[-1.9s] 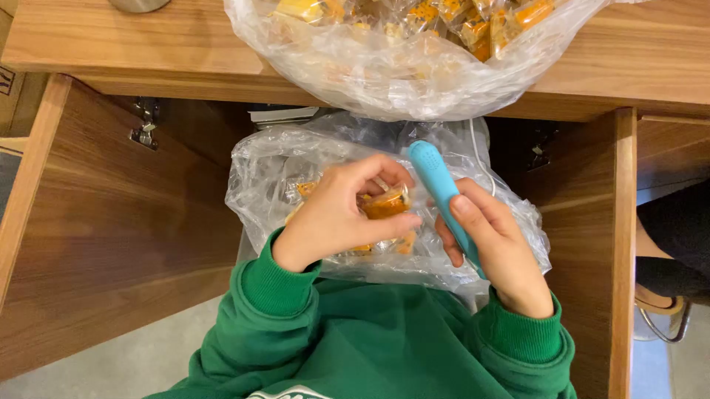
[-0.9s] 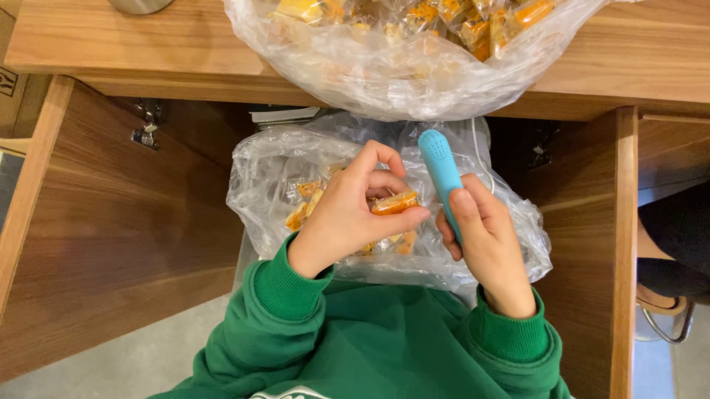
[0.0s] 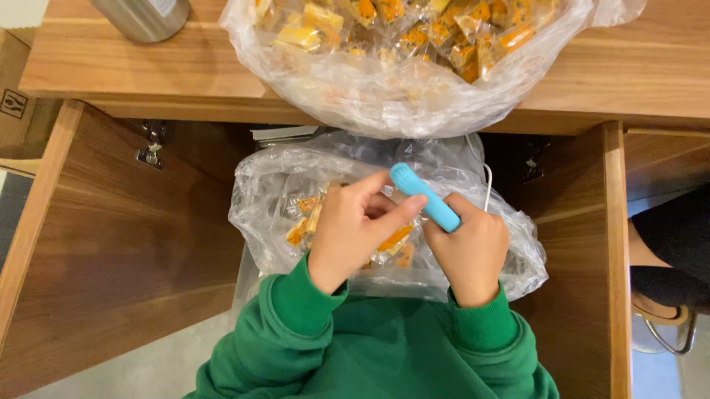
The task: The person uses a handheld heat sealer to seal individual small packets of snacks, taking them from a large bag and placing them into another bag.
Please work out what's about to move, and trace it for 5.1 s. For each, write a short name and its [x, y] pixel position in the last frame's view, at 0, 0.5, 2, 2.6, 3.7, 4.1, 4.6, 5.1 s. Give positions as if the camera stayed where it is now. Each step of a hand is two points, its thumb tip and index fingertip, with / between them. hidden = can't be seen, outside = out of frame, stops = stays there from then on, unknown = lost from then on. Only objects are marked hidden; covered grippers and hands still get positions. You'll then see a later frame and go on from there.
blue handheld heat sealer: [427, 198] [440, 195] [521, 216] [525, 220] [521, 220] [528, 218] [524, 210] [498, 201]
small wrapped orange snack: [394, 236] [397, 215] [412, 246] stops
small wrapped orange snack: hidden hidden outside [414, 197] [392, 199] [400, 210] [394, 208] [392, 207]
left hand: [418, 207]/[408, 191] [408, 229]/[406, 209] outside [432, 214]/[434, 188] [385, 174]/[395, 170] [405, 195]/[389, 157] [387, 186]/[370, 163] [390, 192]/[362, 169]
right hand: [435, 222]/[441, 222] [439, 215]/[449, 219] [544, 208]/[475, 212] [562, 205]/[452, 194] [547, 205]/[437, 185] [558, 201]/[443, 183] [550, 198]/[435, 189] [508, 193]/[455, 202]

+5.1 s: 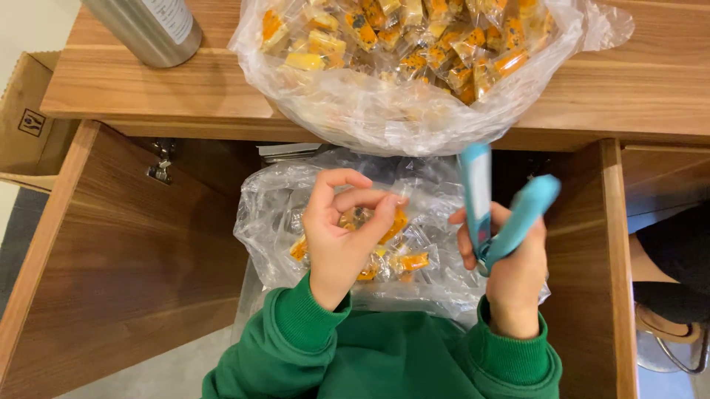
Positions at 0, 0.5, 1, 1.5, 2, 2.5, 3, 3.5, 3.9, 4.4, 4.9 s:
blue handheld heat sealer: [497, 216] [441, 208] [460, 204] [467, 202] [448, 211] [427, 227] [432, 228] [499, 225] [532, 226] [527, 223] [517, 202]
small wrapped orange snack: [393, 223] [391, 226] [412, 221] [421, 220] [414, 240] [388, 240] [380, 244] [363, 228] hidden hidden hidden
small wrapped orange snack: [272, 27] [272, 27] [272, 27] [272, 27] [272, 27] [272, 27] [272, 27] [272, 27] [281, 24] [295, 19] [422, 213]
left hand: [390, 208]/[364, 186] [416, 222]/[390, 189] [420, 249]/[404, 184] [422, 243]/[423, 210] [429, 259]/[420, 197] [422, 243]/[411, 237] [417, 246]/[401, 241] [389, 251]/[374, 200] [274, 39]/[271, 11] [314, 40]/[279, 31] [427, 211]/[430, 188]
right hand: [506, 208]/[455, 216] [488, 199]/[453, 236] [506, 196]/[466, 241] [512, 196]/[470, 235] [494, 205]/[454, 233] [471, 209]/[451, 233] [490, 210]/[459, 226] [542, 219]/[495, 223] [602, 239]/[482, 219] [588, 224]/[484, 224] [509, 218]/[468, 207]

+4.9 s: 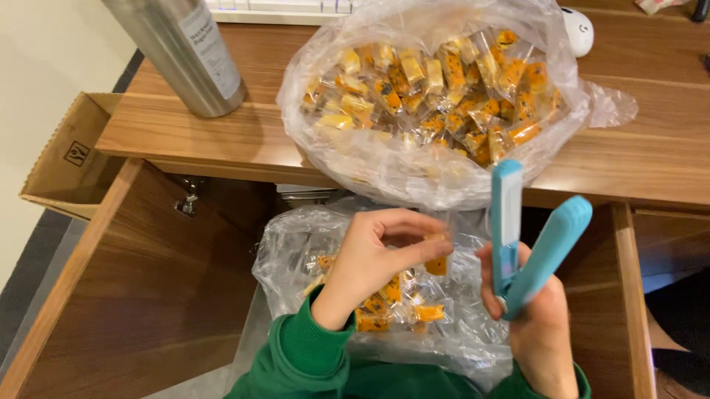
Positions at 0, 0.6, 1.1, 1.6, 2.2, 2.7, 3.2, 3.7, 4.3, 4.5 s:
blue handheld heat sealer: [526, 249] [565, 220] [482, 248] [459, 250] [455, 251] [446, 252] [448, 253] [480, 255] [573, 252] [585, 253]
small wrapped orange snack: [437, 255] [437, 275] [404, 261] [410, 263] [413, 285] [405, 262] [406, 261] [430, 259] [434, 276] [435, 282]
left hand: [442, 253]/[445, 232] [445, 256]/[450, 249] [422, 245]/[425, 238] [436, 262]/[434, 251] [435, 256]/[432, 239] [446, 257]/[436, 258] [443, 264]/[438, 257] [441, 283]/[439, 254] [452, 284]/[423, 237] [493, 173]/[485, 171]
right hand: [519, 264]/[479, 252] [475, 261]/[502, 224] [532, 245]/[472, 277] [506, 249]/[469, 286] [505, 250]/[469, 293] [498, 251]/[462, 292] [498, 254]/[460, 282] [533, 258]/[487, 290] [634, 275]/[525, 251] [642, 281]/[532, 251]

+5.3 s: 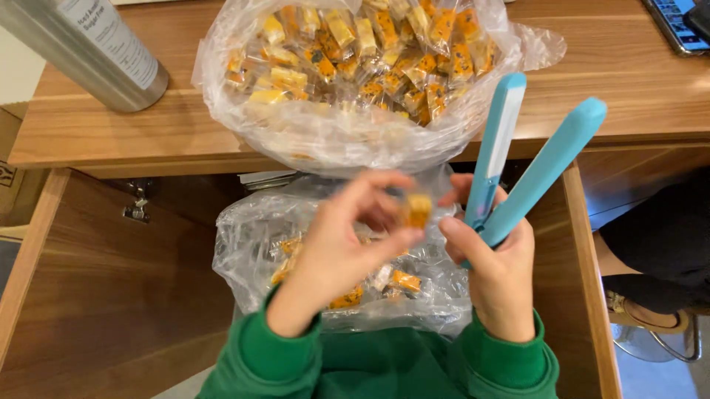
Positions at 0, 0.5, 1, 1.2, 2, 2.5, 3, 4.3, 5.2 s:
blue handheld heat sealer: [519, 172] [533, 181] [443, 203] [424, 211] [428, 210] [461, 199] [463, 197] [502, 209] [504, 193]
small wrapped orange snack: [417, 211] [407, 237] [378, 229] [380, 232] [386, 244] [408, 211] [410, 210] [393, 254] hidden
left hand: [416, 242]/[412, 185] [407, 221]/[415, 209] [389, 218]/[386, 211] [395, 225]/[392, 218] [395, 230]/[394, 209] [386, 220]/[388, 192] [377, 213]/[385, 185] [306, 45]/[286, 74] [396, 230]/[390, 164]
right hand: [448, 227]/[458, 180] [435, 217]/[466, 188] [479, 205]/[433, 229] [461, 213]/[429, 240] [456, 211]/[432, 253] [473, 208]/[447, 244] [473, 209]/[448, 243] [555, 211]/[459, 207] [453, 239]/[451, 191]

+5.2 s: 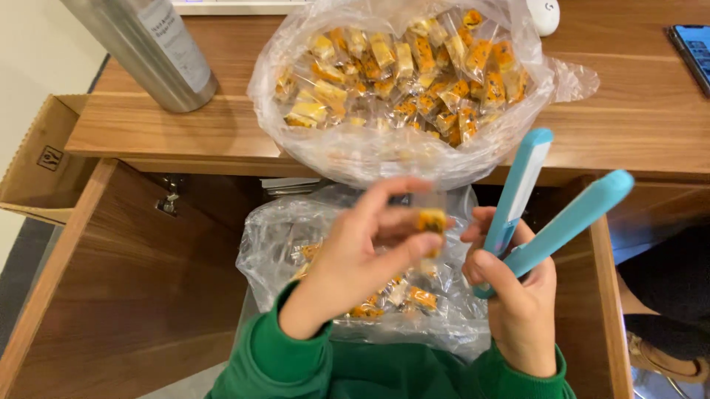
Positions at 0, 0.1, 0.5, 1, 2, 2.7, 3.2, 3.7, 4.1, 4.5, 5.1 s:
blue handheld heat sealer: [535, 219] [543, 216] [534, 220] [529, 225] [470, 234] [450, 241] [450, 241] [448, 243] [452, 242] [477, 224] [534, 238]
small wrapped orange snack: [432, 224] [439, 243] [442, 248] [432, 250] [413, 268] [419, 265] [422, 263] [425, 262] [429, 260] [429, 261] hidden
left hand: [430, 247]/[428, 183] [435, 265]/[442, 225] [447, 271]/[452, 217] [432, 271]/[441, 222] [420, 243]/[425, 243] [429, 276]/[418, 236] [431, 276]/[401, 240] [430, 277]/[400, 242] [433, 278]/[402, 245] [429, 279]/[398, 249] [411, 265]/[390, 246]
right hand: [481, 260]/[481, 213] [470, 255]/[480, 212] [461, 248]/[475, 215] [448, 253]/[479, 214] [515, 231]/[461, 252] [493, 244]/[465, 275] [492, 242]/[465, 273] [492, 243]/[465, 271] [498, 239]/[466, 268] [526, 229]/[494, 245] [564, 256]/[512, 249]

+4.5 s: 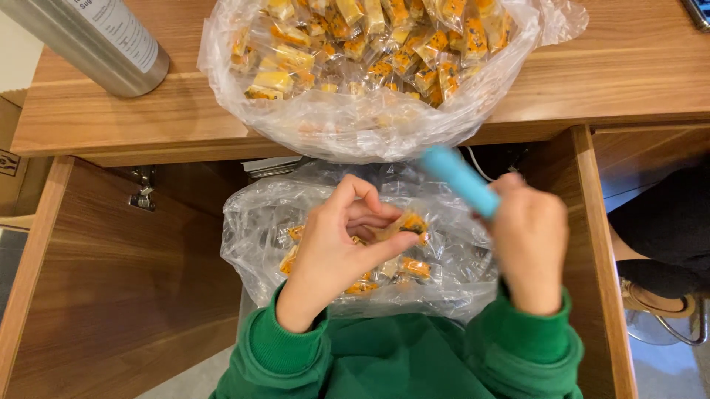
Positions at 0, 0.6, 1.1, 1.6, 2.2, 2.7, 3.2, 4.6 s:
blue handheld heat sealer: [461, 183] [522, 193] [572, 199] [563, 198] [563, 190] [524, 205] [500, 189] [637, 151]
clear plastic bag with a few snacks: [369, 248] [369, 248] [369, 248] [369, 248] [369, 248] [366, 250] [364, 256] [398, 243]
small wrapped yellow snack: hidden hidden hidden [271, 30] [335, 87] hidden hidden hidden
left hand: [410, 245]/[376, 217] [392, 232]/[368, 214] [251, 45]/[272, 15] [266, 54]/[271, 31] [324, 74]/outside [333, 317]/[330, 277] [352, 358]/[359, 347] [328, 281]/[317, 186]
right hand: [512, 183]/[480, 203] [553, 209]/[499, 206] [635, 216]/[513, 195] [587, 196]/[516, 215] [613, 195]/[512, 207] [479, 246]/[494, 206] [464, 227]/[484, 202] [569, 178]/[602, 165]

